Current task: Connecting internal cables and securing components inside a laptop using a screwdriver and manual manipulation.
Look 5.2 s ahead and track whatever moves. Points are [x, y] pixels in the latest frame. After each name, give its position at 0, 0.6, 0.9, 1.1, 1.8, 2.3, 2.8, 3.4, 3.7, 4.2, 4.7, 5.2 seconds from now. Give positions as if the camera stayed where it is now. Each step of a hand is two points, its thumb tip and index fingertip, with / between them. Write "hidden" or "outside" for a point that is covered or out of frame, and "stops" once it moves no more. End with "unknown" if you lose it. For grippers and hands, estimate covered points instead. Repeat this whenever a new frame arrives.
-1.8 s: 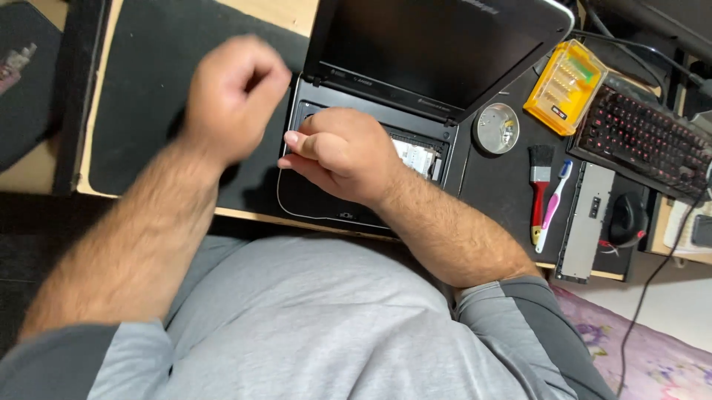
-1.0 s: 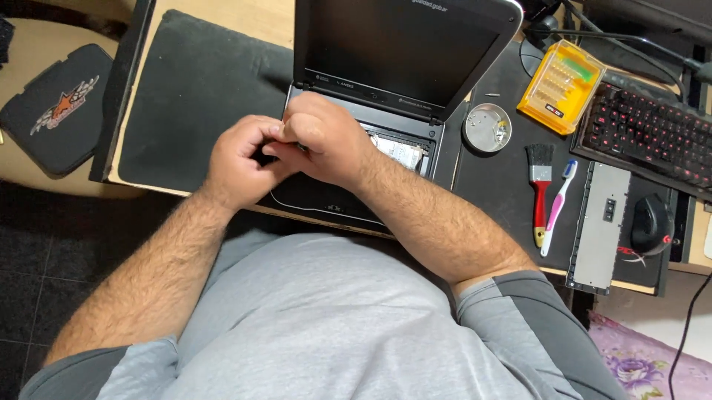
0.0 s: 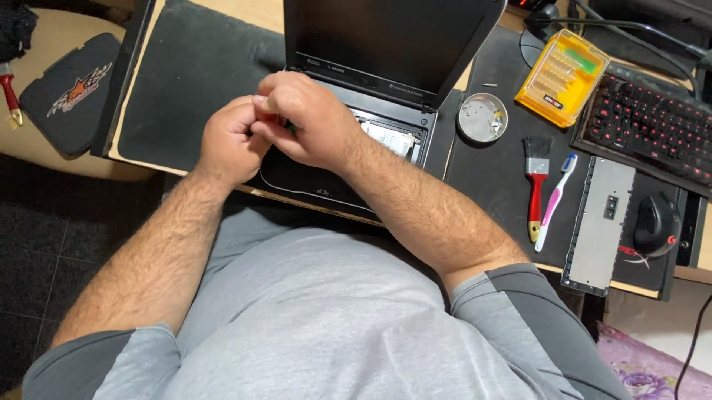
orange-handled screwdriver: [267, 117] [269, 120] [276, 117] [278, 116] [281, 115] [279, 118] [275, 120] [312, 112] [481, 170] [482, 202] [481, 196] [476, 183]
left hand: [277, 118]/[277, 127] [258, 115]/[260, 98] [260, 118]/[267, 99] [260, 120]/[269, 100] [261, 120]/[271, 104] [267, 121]/[272, 107] [279, 131]/[275, 118] [280, 142]/[278, 114] [282, 158]/[277, 117] [278, 121]/[282, 87] [280, 111]/[288, 86] [274, 160]/[280, 131]
right hand: [251, 127]/[262, 112] [257, 121]/[269, 116] [260, 126]/[276, 112] [263, 118]/[278, 112] [263, 119]/[288, 115] [263, 121]/[285, 114] [265, 123]/[279, 117] [294, 124]/[302, 106] [463, 164]/[494, 183] [474, 195]/[476, 206] [462, 186]/[470, 187] [431, 200]/[441, 183]

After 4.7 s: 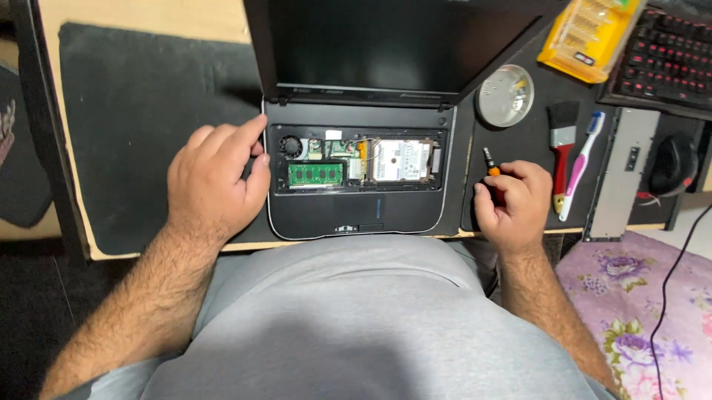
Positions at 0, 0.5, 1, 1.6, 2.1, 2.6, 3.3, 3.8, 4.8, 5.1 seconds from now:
silver metal cover plate: [621, 173] [621, 173] [621, 173] [621, 173] [617, 166] [622, 174] [541, 148] [349, 152] [351, 157] [350, 159]
left hand: [264, 156]/[265, 125] [276, 214]/[272, 181] [279, 227]/[273, 194] [286, 241]/[267, 193] [287, 236]/[264, 188] [296, 242]/[275, 193] [288, 225]/[263, 174] [298, 205]/[287, 173] [288, 179]/[276, 181] [288, 182]/[275, 191]
right hand: [479, 180]/[488, 180] [453, 212]/[460, 188] [445, 221]/[453, 190] [439, 227]/[447, 211] [587, 215]/[630, 202] [591, 216]/[641, 200] [536, 229]/[568, 183] [405, 189]/[404, 165] [427, 181]/[434, 171] [422, 186]/[433, 169]

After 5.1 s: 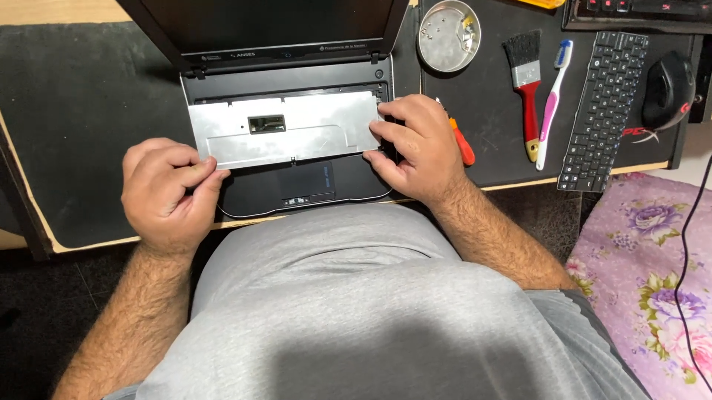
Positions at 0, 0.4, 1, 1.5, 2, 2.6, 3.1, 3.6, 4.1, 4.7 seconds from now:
left hand: [225, 159]/[213, 169] [222, 164]/[211, 174] [228, 160]/[225, 161] [234, 163]/[235, 165] [242, 165]/[239, 153] [286, 202]/[275, 156] [298, 209]/[282, 143] [293, 207]/[293, 147] [304, 211]/[305, 148] [316, 206]/[281, 130]
right hand: [364, 147]/[373, 128] [371, 150]/[373, 145] [367, 148]/[367, 144] [368, 149]/[364, 147] [373, 157]/[366, 141] [353, 188]/[366, 133] [317, 212]/[313, 139] [311, 209]/[326, 137] [315, 212]/[328, 140] [319, 202]/[331, 137]

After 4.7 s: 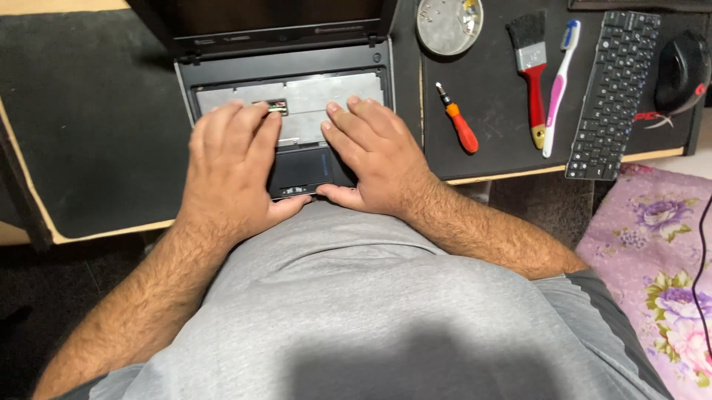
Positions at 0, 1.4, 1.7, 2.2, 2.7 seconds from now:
left hand: [312, 196]/[275, 117] [302, 167]/[278, 109] [305, 173]/[278, 111] [308, 176]/[283, 111] [280, 136]/[278, 116]
right hand: [314, 192]/[326, 125] [333, 177]/[366, 98] [327, 178]/[361, 91] [335, 171]/[350, 96] [340, 162]/[349, 106]

